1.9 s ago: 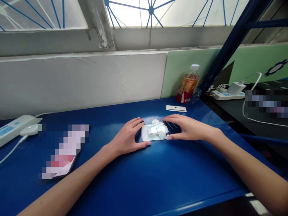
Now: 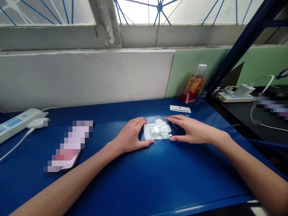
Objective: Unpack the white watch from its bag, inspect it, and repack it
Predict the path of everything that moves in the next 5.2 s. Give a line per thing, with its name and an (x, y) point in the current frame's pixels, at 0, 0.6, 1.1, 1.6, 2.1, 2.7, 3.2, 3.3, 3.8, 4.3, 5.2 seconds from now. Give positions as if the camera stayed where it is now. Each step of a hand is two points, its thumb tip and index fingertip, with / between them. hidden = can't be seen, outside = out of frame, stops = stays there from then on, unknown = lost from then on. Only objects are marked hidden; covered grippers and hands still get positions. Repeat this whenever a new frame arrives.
left hand: (153, 142)/(149, 124) (150, 136)/(151, 123) (150, 135)/(150, 117) (151, 140)/(152, 124) (152, 141)/(150, 124) (152, 140)/(152, 123) (151, 140)/(152, 123) (151, 140)/(152, 123) (151, 140)/(152, 123) (151, 140)/(152, 123) (149, 138)/(150, 123)
right hand: (172, 139)/(165, 119) (170, 137)/(163, 123) (171, 120)/(168, 123) (167, 134)/(163, 123) (166, 139)/(161, 122) (165, 131)/(161, 123) (168, 130)/(159, 121) (168, 130)/(159, 121) (170, 131)/(157, 123) (170, 129)/(157, 123) (171, 130)/(166, 124)

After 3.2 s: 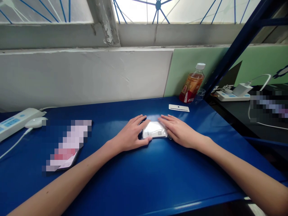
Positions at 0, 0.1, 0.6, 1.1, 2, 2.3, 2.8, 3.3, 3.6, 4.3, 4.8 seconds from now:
white wristwatch: hidden hidden hidden hidden (164, 126) (164, 126) (165, 125) (168, 126) (167, 126) (182, 115) (182, 119)
right hand: (166, 129)/(158, 120) (166, 129)/(157, 120) (168, 129)/(156, 122) (168, 128)/(155, 122) (169, 129)/(165, 123) (166, 133)/(162, 125) (168, 129)/(164, 125) (170, 131)/(165, 121) (165, 132)/(161, 126) (175, 118)/(177, 117) (177, 110)/(180, 117)

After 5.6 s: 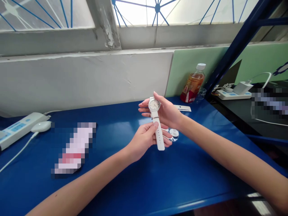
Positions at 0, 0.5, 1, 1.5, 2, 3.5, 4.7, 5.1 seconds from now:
right hand: (153, 92)/(145, 104) (155, 97)/(139, 101) (153, 98)/(139, 103) (155, 98)/(139, 104) (157, 95)/(141, 102) (154, 95)/(155, 101) (159, 92)/(141, 104) (163, 89)/(141, 103)

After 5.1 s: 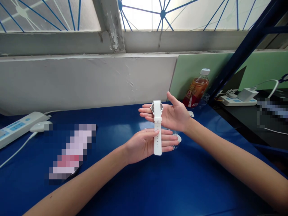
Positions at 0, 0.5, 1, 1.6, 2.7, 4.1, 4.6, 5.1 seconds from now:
white wristwatch: (157, 112) (158, 112) (157, 111) (166, 107) (163, 121) (162, 131) (170, 127) (170, 126)
clear plastic bag with white insert: (171, 139) (171, 139) (171, 139) (171, 139) (171, 139) (171, 139) (159, 137) (156, 133)
left hand: (162, 131)/(174, 134) (162, 132)/(174, 134) (162, 131)/(174, 133) (143, 113)/(167, 123) (167, 131)/(170, 139) (159, 135)/(162, 129) (159, 145)/(156, 130) (155, 139)/(153, 130)
right hand: (166, 92)/(143, 107) (167, 93)/(143, 106) (164, 96)/(144, 105) (170, 94)/(163, 94) (181, 102)/(158, 109) (176, 138)/(166, 132) (182, 130)/(172, 127) (181, 127)/(173, 124)

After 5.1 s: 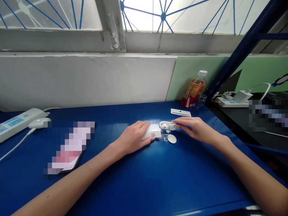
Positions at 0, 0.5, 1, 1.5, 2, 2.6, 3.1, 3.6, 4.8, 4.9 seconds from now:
white wristwatch: (167, 125) (167, 129) (167, 129) (167, 130) (166, 129) (163, 129) (162, 129) (160, 129) hidden hidden
left hand: (153, 137)/(151, 128) (152, 136)/(151, 127) (155, 141)/(154, 128) (157, 141)/(158, 127) stops
right hand: (178, 126)/(171, 123) (175, 132)/(170, 132) (172, 132)/(166, 128) (174, 134)/(169, 132) (176, 135)/(170, 128) (171, 136)/(164, 131) (170, 137)/(165, 129) (167, 143)/(159, 133) (167, 141)/(160, 128) (167, 141)/(159, 129)

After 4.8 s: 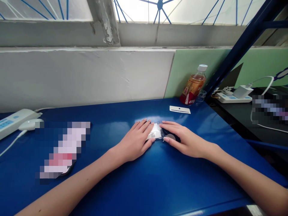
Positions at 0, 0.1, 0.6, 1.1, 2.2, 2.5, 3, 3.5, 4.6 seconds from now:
clear plastic bag with white insert: (155, 132) (155, 132) (155, 132) (155, 132) (155, 132) (155, 132) (155, 132) (155, 131) (165, 131)
left hand: (155, 139)/(155, 125) (155, 139)/(155, 125) (155, 139)/(155, 125) (155, 139)/(155, 125) (155, 139)/(155, 125) (155, 139)/(155, 125) (155, 138)/(154, 125) (155, 140)/(155, 125) (143, 129)/(148, 113)
right hand: (166, 140)/(158, 127) (165, 140)/(158, 128) (165, 137)/(157, 128) (166, 138)/(158, 128) (162, 143)/(156, 129) (160, 146)/(157, 128) (160, 143)/(154, 127) (168, 129)/(159, 123) (174, 119)/(173, 122)

